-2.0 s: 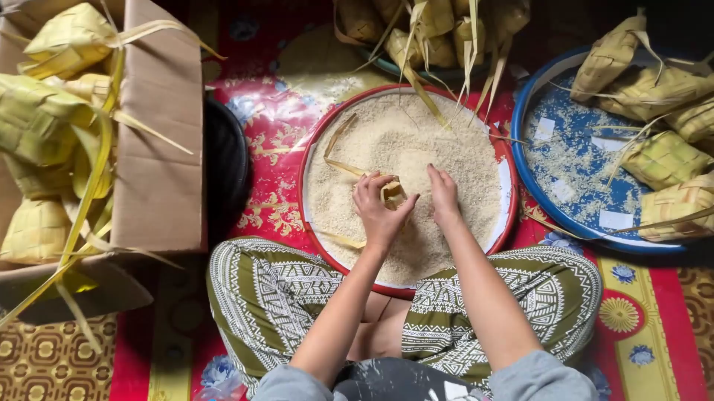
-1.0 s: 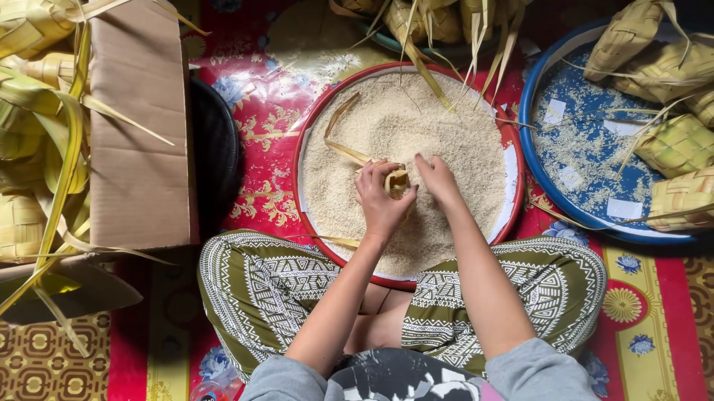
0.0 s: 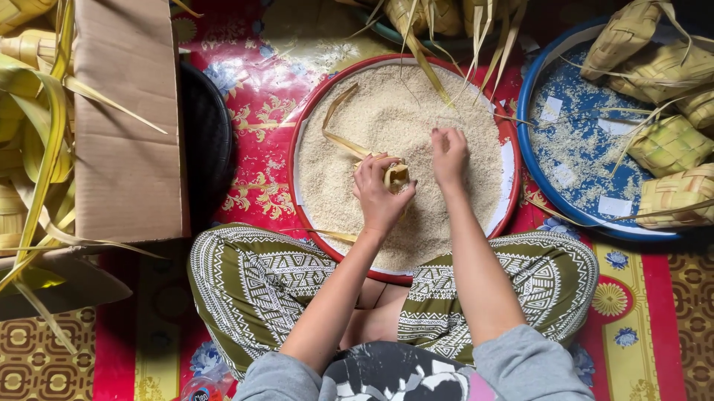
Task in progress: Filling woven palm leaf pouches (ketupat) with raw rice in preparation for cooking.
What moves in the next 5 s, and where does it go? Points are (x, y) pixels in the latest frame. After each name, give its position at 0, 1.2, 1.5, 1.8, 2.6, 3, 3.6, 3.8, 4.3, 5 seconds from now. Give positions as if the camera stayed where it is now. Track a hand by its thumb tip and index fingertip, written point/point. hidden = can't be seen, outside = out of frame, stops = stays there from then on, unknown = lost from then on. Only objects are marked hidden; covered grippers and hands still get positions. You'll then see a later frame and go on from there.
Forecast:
right hand: (432, 129)/(433, 136) (429, 131)/(420, 150) (440, 106)/(441, 138) (437, 119)/(422, 144) (431, 113)/(427, 146) (414, 167)/(420, 178) (394, 135)/(405, 154) (423, 168)/(437, 176) (447, 134)/(439, 145) (458, 156)/(446, 156)

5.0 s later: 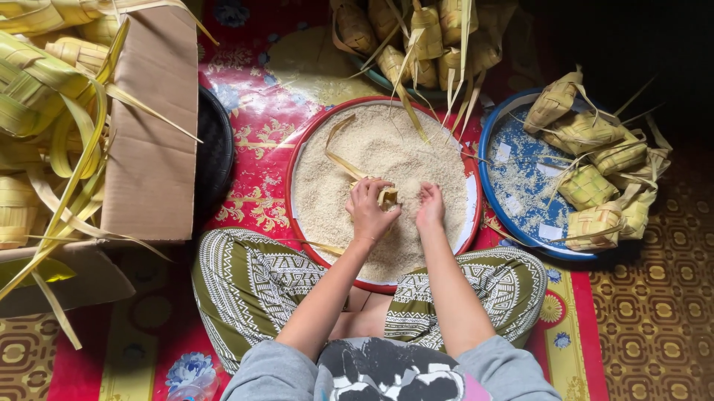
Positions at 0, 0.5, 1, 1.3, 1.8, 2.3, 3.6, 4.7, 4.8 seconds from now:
left hand: (398, 208)/(388, 187) (396, 207)/(387, 186) (397, 208)/(386, 188) (396, 206)/(385, 187) (396, 207)/(386, 188) (394, 206)/(385, 186) (398, 195)/(388, 177) (389, 197)/(385, 184) (391, 197)/(385, 184)
right hand: (433, 182)/(423, 181) (413, 159)/(394, 167) (423, 185)/(414, 186) (425, 161)/(419, 163) (396, 196)/(404, 206) (419, 157)/(410, 161) (403, 176)/(404, 178) (398, 163)/(398, 164) (392, 175)/(398, 169)

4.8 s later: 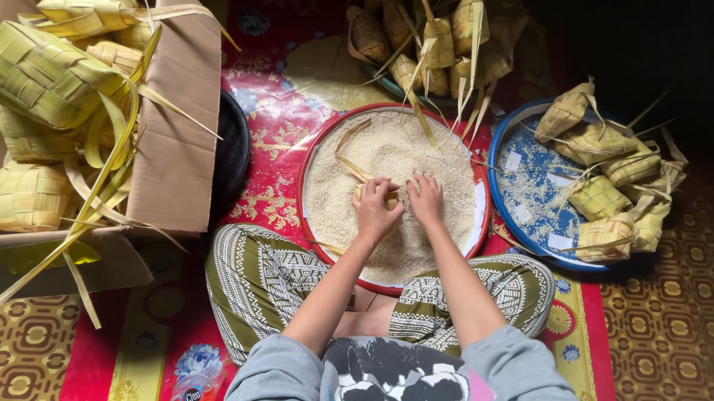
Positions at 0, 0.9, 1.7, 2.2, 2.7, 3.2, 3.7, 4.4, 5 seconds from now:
right hand: (405, 183)/(411, 177) (422, 168)/(411, 172) (423, 164)/(414, 168) (394, 180)/(399, 172) (436, 202)/(447, 207) (431, 186)/(441, 180) (436, 182)/(432, 179) (416, 192)/(421, 185) (430, 187)/(430, 184)

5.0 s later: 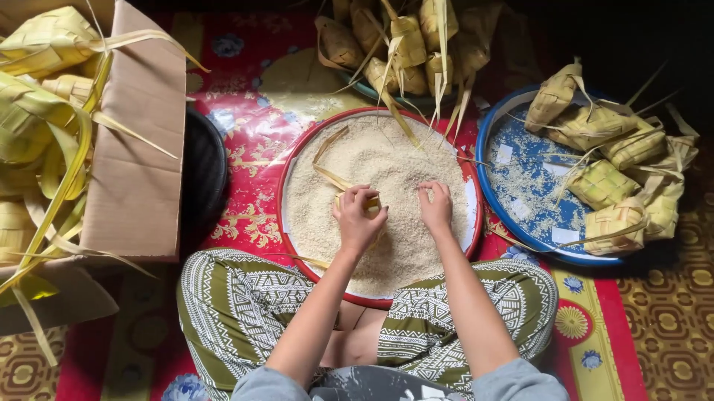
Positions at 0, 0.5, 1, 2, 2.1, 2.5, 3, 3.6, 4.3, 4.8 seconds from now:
right hand: (420, 190)/(420, 186) (509, 180)/(542, 184) (519, 170)/(550, 173) (484, 167)/(486, 155) (485, 172)/(484, 160) (487, 188)/(503, 159) (486, 179)/(494, 175) (538, 179)/(531, 186) (401, 191)/(412, 199) (417, 189)/(406, 192)

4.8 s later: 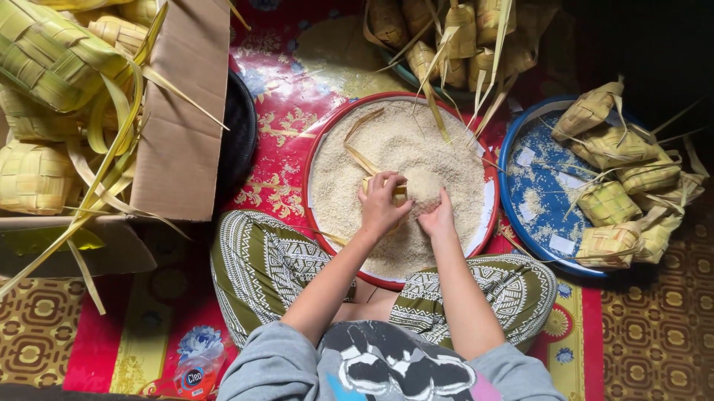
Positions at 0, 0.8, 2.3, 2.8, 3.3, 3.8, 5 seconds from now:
left hand: (411, 203)/(405, 182) (408, 200)/(400, 181) (417, 202)/(400, 179) (423, 205)/(409, 180) (417, 186)/(411, 184) (414, 197)/(407, 183) (413, 196)/(405, 180)
right hand: (440, 181)/(427, 181) (440, 156)/(433, 168) (429, 167)/(423, 177) (435, 188)/(433, 192) (451, 153)/(440, 160) (458, 154)/(451, 165) (442, 150)/(435, 159)

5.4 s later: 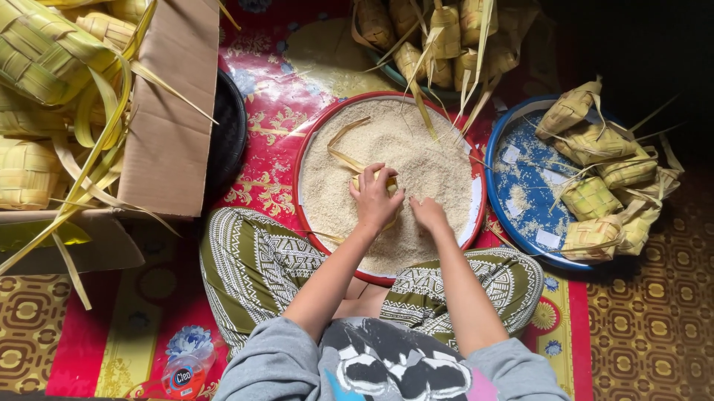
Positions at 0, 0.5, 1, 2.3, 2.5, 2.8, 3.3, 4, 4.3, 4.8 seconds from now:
right hand: (407, 198)/(419, 206) (436, 152)/(427, 163) (406, 161)/(406, 160) (434, 141)/(425, 154) (411, 172)/(417, 184) (406, 184)/(410, 198) (431, 143)/(424, 160) (438, 169)/(428, 174) (428, 146)/(421, 163) (415, 187)/(407, 187)

